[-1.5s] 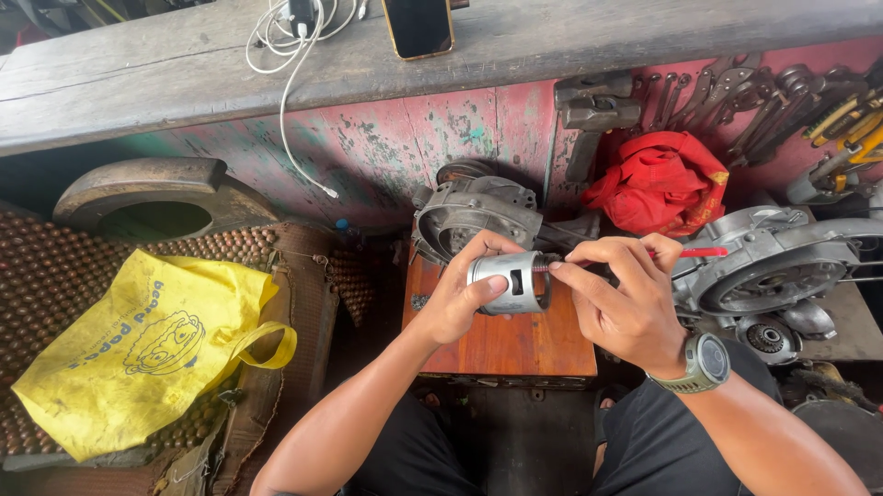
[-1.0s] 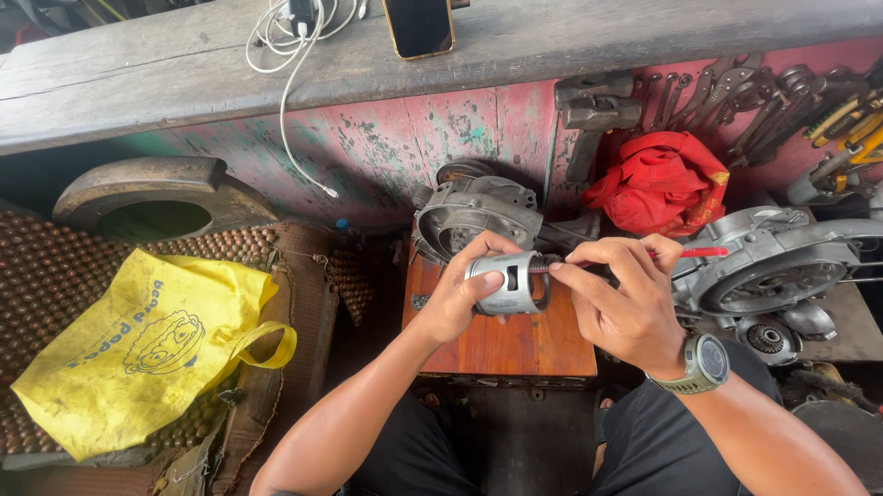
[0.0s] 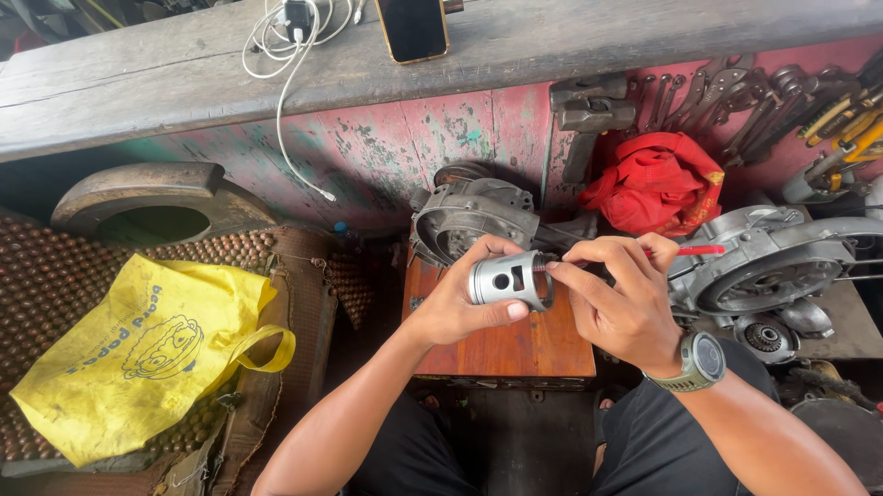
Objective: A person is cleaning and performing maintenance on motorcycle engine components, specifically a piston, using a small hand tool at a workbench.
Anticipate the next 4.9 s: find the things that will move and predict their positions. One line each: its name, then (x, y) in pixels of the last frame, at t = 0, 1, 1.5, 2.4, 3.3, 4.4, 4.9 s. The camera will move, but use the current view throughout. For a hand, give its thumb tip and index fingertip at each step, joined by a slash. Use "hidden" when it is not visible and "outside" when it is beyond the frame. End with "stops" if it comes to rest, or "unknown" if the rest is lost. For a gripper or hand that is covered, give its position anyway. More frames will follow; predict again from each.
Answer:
left hand: (524, 312)/(524, 262) (510, 295)/(522, 260) (508, 290)/(524, 262) (511, 291)/(522, 260) (510, 299)/(517, 255) stops

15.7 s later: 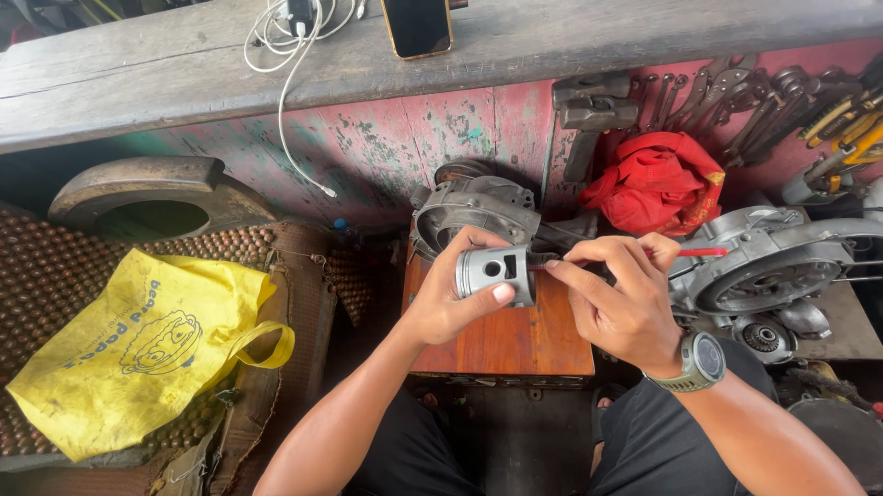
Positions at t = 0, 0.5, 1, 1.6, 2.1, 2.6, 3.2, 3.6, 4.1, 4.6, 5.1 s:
silver engine piston: (495, 276) (501, 280) (497, 277) (503, 278) (502, 274) (501, 271) (499, 269) (502, 271) (505, 276) (510, 276) (512, 285)
red toothbrush: (626, 259) (628, 261) (627, 261) (628, 260) (628, 259) (627, 259) (630, 258) (630, 259) (620, 270) (618, 283) (596, 310)
right hand: (574, 256)/(550, 270) (574, 258)/(549, 268) (572, 258)/(549, 269) (573, 256)/(550, 268) (574, 256)/(551, 269) (574, 254)/(549, 266) (576, 254)/(554, 266) (575, 257)/(552, 268) (574, 274)/(557, 285) (581, 284)/(563, 290) (566, 317)/(552, 310)

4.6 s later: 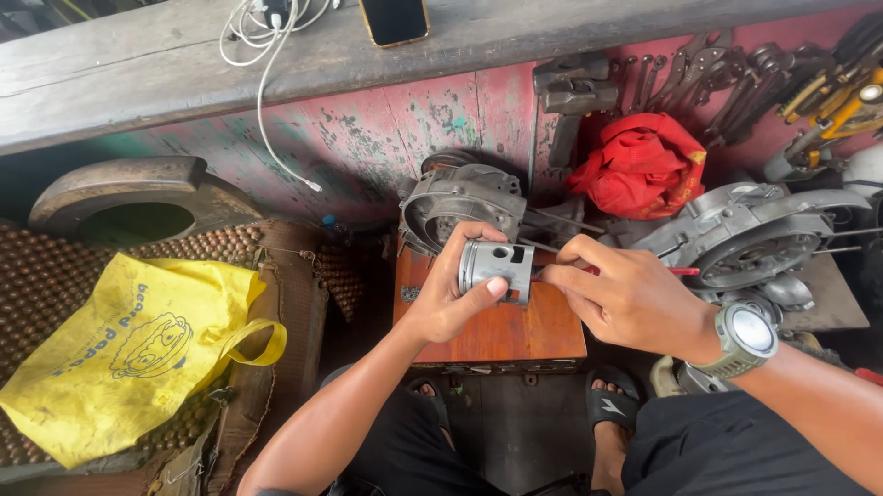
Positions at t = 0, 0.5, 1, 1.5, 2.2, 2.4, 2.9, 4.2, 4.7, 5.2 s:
silver engine piston: (497, 271) (499, 280) (481, 275) stops
red toothbrush: (604, 271) (585, 299) (555, 315) (560, 298) (593, 294) (594, 290) (598, 286) stops
left hand: (500, 280)/(500, 240) (498, 284)/(503, 240) (475, 274)/(483, 236) (473, 274)/(482, 232) (471, 250)/(488, 239) (465, 246)/(484, 238) (472, 256)/(487, 248) (476, 256)/(490, 240) (473, 249)/(490, 237) (470, 248)/(491, 238)
right hand: (569, 275)/(550, 282) (556, 308)/(542, 302) (543, 314)/(531, 309) (544, 298)/(528, 297) (542, 293)/(540, 302) (547, 289)/(544, 299) (550, 282)/(546, 294) (550, 278)/(521, 271) (553, 275)/(527, 269) (559, 273)/(537, 275)

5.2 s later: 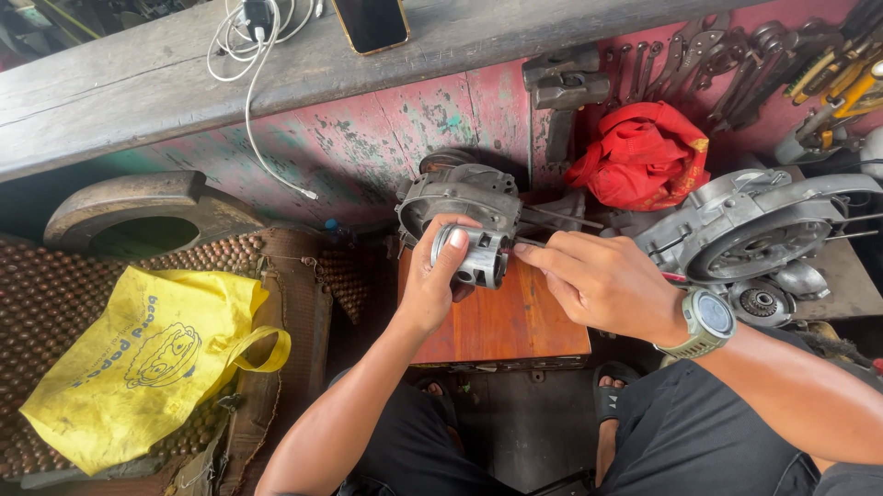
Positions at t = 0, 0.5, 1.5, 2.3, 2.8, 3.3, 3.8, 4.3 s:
left hand: (460, 234)/(481, 225) (464, 240)/(481, 225) (462, 236)/(485, 227) (461, 236)/(481, 225) (464, 238)/(480, 229) (436, 228)/(480, 227) (465, 244)/(484, 231) (467, 251)/(487, 231)

